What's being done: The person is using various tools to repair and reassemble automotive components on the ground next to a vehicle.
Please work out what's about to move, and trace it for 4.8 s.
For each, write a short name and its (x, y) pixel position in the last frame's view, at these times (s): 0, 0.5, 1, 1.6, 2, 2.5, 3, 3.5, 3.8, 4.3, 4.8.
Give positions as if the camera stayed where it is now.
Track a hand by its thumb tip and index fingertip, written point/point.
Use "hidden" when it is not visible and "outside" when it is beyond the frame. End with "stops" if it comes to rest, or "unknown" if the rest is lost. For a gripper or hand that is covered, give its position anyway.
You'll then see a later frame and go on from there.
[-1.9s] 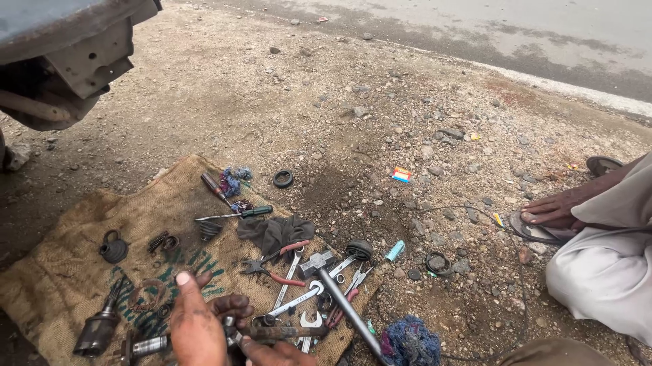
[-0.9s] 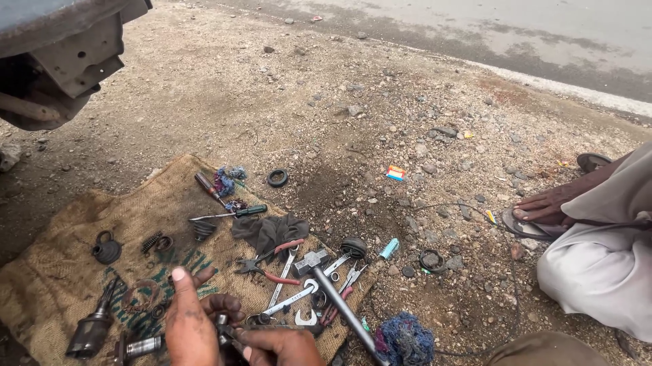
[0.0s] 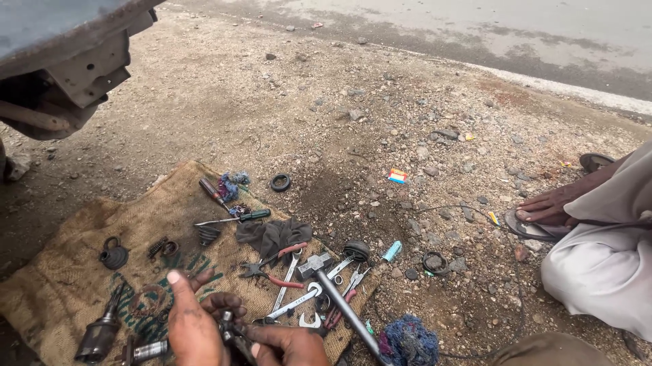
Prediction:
axle shaft with tripod joint: (232, 330) (237, 330) (239, 330) (247, 334) (247, 338) (256, 331) (265, 327) stops
left hand: (172, 277)/(214, 276) (177, 274)/(215, 276) (177, 275)/(212, 278) (196, 276)/(229, 272) (190, 274)/(231, 270) (218, 262)/(247, 271) (244, 263)/(261, 267) (246, 260)/(260, 270) (241, 261)/(253, 267) (235, 258)/(243, 266) (237, 258)/(244, 265)
right hand: (263, 349)/(252, 337) (249, 348)/(246, 341) (249, 342)/(248, 339) (255, 349)/(242, 330) (276, 354)/(266, 336) (297, 310)/(295, 294) (298, 314)/(299, 294) (308, 306)/(294, 279) (305, 314)/(292, 283) (309, 316)/(289, 296) (309, 306)/(309, 275)

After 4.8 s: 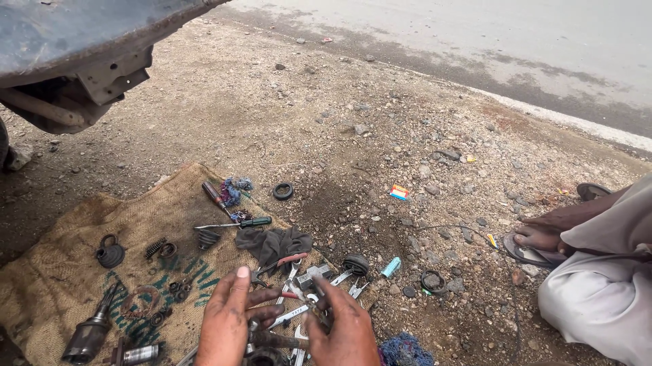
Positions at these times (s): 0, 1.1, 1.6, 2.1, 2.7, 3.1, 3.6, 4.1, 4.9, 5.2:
axle shaft with tripod joint: (263, 338) (269, 331) (270, 330) (272, 332) (272, 334) (268, 333) (268, 326) (277, 321) (285, 323) (278, 318)
left hand: (243, 266)/(248, 273) (231, 261)/(276, 270) (235, 266)/(281, 272) (237, 267)/(280, 274) (244, 272)/(275, 276) (233, 271)/(268, 277) (223, 268)/(256, 277) (227, 266)/(274, 274) (282, 287)/(294, 278) (272, 280)/(287, 275)
right hand: (312, 319)/(314, 287) (287, 342)/(283, 319) (287, 343)/(283, 323) (287, 344)/(286, 324) (287, 347)/(283, 326) (278, 350)/(277, 328) (275, 342)/(274, 339) (311, 315)/(313, 301) (295, 331)/(293, 315) (286, 340)/(289, 326)

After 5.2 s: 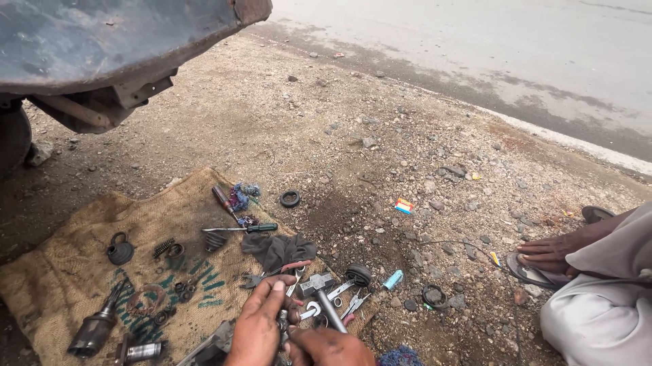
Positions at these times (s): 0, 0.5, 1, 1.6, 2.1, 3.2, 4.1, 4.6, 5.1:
axle shaft with tripod joint: (285, 325) (289, 318) (297, 315) (304, 320) (307, 321) (313, 312) (317, 305) stops
left hand: (281, 287)/(295, 282) (258, 275)/(302, 283) (306, 333)/(315, 291) (315, 340)/(321, 303) (319, 345)/(323, 301) (323, 333)/(322, 293) (317, 325)/(322, 283) (324, 327)/(318, 284) (324, 322)/(315, 289)
right hand: (293, 348)/(296, 333) (305, 328)/(304, 312) (313, 323)/(310, 305) (324, 328)/(317, 312) (326, 328)/(319, 314) (332, 320)/(325, 304) (331, 316)/(332, 303) stops

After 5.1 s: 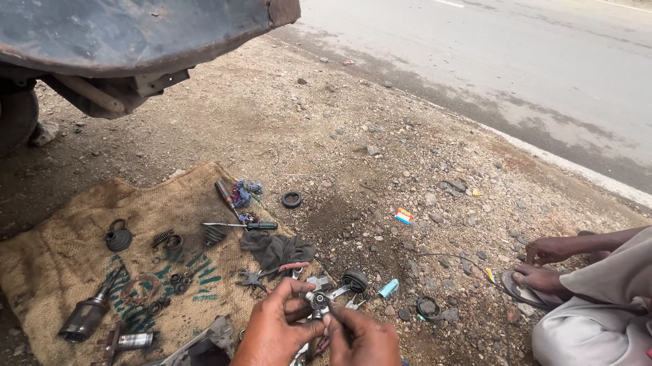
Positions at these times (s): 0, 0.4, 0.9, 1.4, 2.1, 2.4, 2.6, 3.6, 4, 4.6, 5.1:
left hand: (322, 324)/(315, 291) (332, 326)/(310, 294) (329, 326)/(328, 287) (327, 328)/(318, 295) (322, 324)/(314, 298) (323, 327)/(316, 298) (326, 333)/(320, 302) (328, 322)/(316, 297) unknown

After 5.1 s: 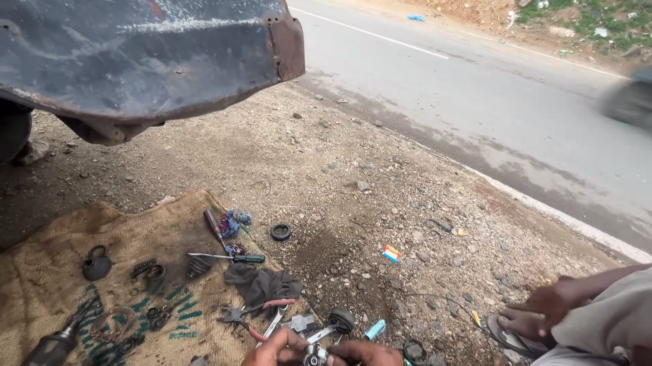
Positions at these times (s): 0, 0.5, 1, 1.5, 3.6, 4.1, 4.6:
axle shaft with tripod joint: (315, 357) outside (291, 345) (272, 347) (247, 361) outside outside
left hand: (304, 357)/(304, 342) outside/(314, 354) (306, 364)/(296, 330) (283, 363)/(280, 355) (250, 339)/(233, 315) (279, 338)/(261, 308) (279, 335)/(253, 311)
right hand: (332, 359)/(333, 348) (339, 356)/(333, 343) (353, 340)/(361, 333) (360, 340)/(362, 328) unknown

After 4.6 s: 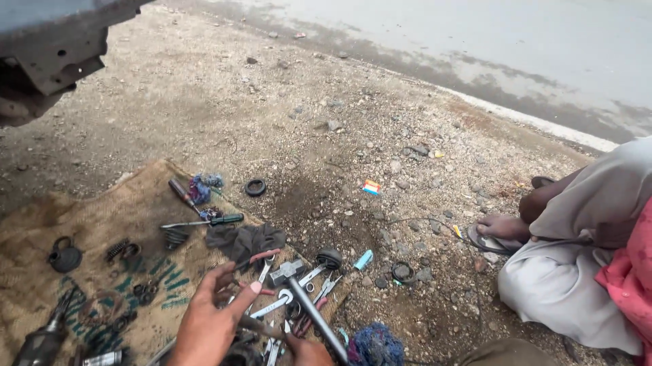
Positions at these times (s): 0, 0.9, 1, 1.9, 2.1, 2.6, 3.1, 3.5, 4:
axle shaft with tripod joint: (250, 322) (245, 320) (246, 321) (257, 327) (250, 327) (240, 326) (239, 333) (238, 329) (228, 324)
left hand: (258, 283)/(231, 267) (230, 273)/(232, 274) (237, 281)/(239, 271) (246, 282)/(229, 243) (249, 275)/(231, 242) (228, 266)/(234, 261) (237, 271)/(251, 261) (234, 276)/(234, 283) (223, 271)/(228, 301)
right hand: (288, 346)/(280, 329) (307, 349)/(303, 339) (315, 340)/(317, 326) (268, 334)/(259, 323) (255, 331)/(247, 317) (256, 334)/(247, 320) (259, 337)/(251, 325) (258, 337)/(251, 326) (260, 332)/(261, 326)

